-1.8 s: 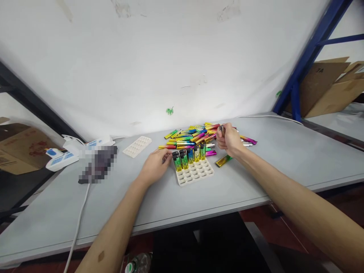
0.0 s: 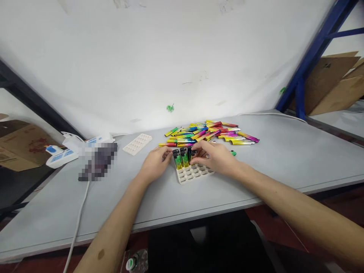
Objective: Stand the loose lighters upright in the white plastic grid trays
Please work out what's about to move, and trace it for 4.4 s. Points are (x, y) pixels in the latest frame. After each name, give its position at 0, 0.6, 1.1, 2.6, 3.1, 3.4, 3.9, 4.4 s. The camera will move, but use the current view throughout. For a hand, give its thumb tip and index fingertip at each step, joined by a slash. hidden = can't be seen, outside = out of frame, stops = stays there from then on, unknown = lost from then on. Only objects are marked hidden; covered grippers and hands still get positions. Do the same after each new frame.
green-gold lighter: (232, 154) (232, 154) (228, 156) (229, 133) (230, 133) (226, 135) (207, 148) (197, 153)
right hand: (191, 163)/(191, 152) (216, 143)/(228, 146) (216, 152)/(218, 152) (224, 127)/(231, 138) (223, 127)/(233, 138) (224, 121)/(221, 135) (205, 151)/(207, 142) (198, 158)/(206, 147)

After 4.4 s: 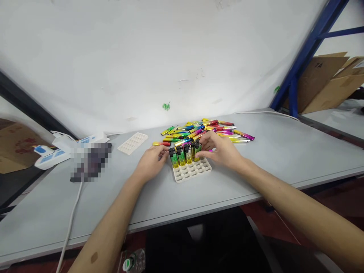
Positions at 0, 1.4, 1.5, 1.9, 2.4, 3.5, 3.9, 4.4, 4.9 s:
purple-gold lighter: hidden (207, 144) (207, 143) (208, 137) (224, 134) (222, 135) (221, 135) (212, 140) (204, 148)
right hand: (195, 156)/(203, 145) (210, 144)/(207, 142) (210, 142)/(206, 141) (209, 131)/(209, 134) (224, 115)/(214, 132) (216, 127)/(222, 138) (217, 124)/(219, 137) (208, 135)/(207, 137) (201, 151)/(208, 139)

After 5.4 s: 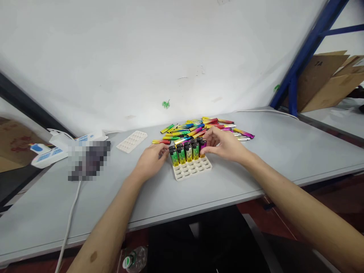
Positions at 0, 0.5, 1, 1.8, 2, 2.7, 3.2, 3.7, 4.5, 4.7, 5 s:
green-gold lighter: (207, 144) (208, 144) (213, 134) (215, 135) (217, 134) (223, 131) (221, 132) (193, 151) (176, 161) stops
right hand: (199, 149)/(205, 141) (206, 148)/(207, 146) (205, 138)/(206, 136) (212, 120)/(211, 137) (214, 119)/(213, 135) (219, 120)/(224, 135) (220, 120)/(218, 133) (191, 152)/(191, 146) (175, 158)/(175, 156) (195, 128)/(194, 130) (207, 134)/(214, 142)

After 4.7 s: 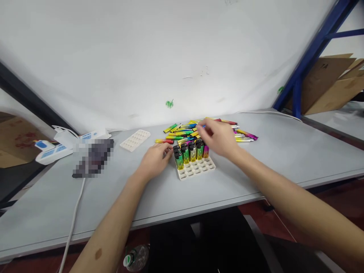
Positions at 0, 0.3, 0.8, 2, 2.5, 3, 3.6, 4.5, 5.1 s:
silver-gold lighter: (211, 142) (211, 142) (216, 133) (224, 127) (223, 127) (220, 128) (218, 129) (185, 156) (187, 158)
right hand: (200, 128)/(198, 130) (211, 134)/(218, 142) (210, 137)/(214, 135) (220, 117)/(224, 131) (219, 117)/(225, 131) (218, 118)/(219, 132) (215, 118)/(220, 126) (190, 157)/(188, 152) (218, 131)/(221, 132)

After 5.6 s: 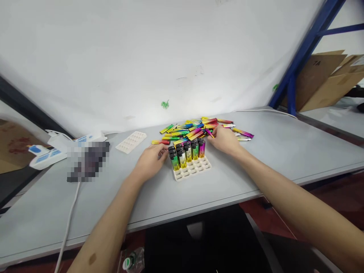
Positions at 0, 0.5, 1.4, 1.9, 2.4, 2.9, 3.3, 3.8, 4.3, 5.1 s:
purple-gold lighter: (210, 133) (213, 129) (214, 133) (218, 130) (216, 131) (216, 130) (204, 138) (189, 155) stops
right hand: (210, 137)/(213, 136) (208, 130)/(214, 131) (208, 119)/(207, 128) (214, 121)/(219, 133) (212, 122)/(217, 135) (215, 118)/(211, 127) (206, 131)/(205, 126) (191, 156)/(190, 151) (193, 154)/(194, 152) (195, 149)/(192, 151)

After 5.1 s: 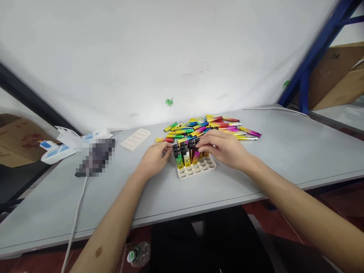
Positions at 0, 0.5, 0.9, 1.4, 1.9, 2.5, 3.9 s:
green-gold lighter: (214, 136) (214, 136) (214, 133) (220, 130) (221, 129) (226, 128) (209, 140)
right hand: (200, 147)/(197, 149) (214, 125)/(212, 131) (212, 136)/(219, 131) (219, 135)/(223, 129) (213, 127)/(219, 126) (223, 118)/(227, 131) (210, 134)/(209, 128)

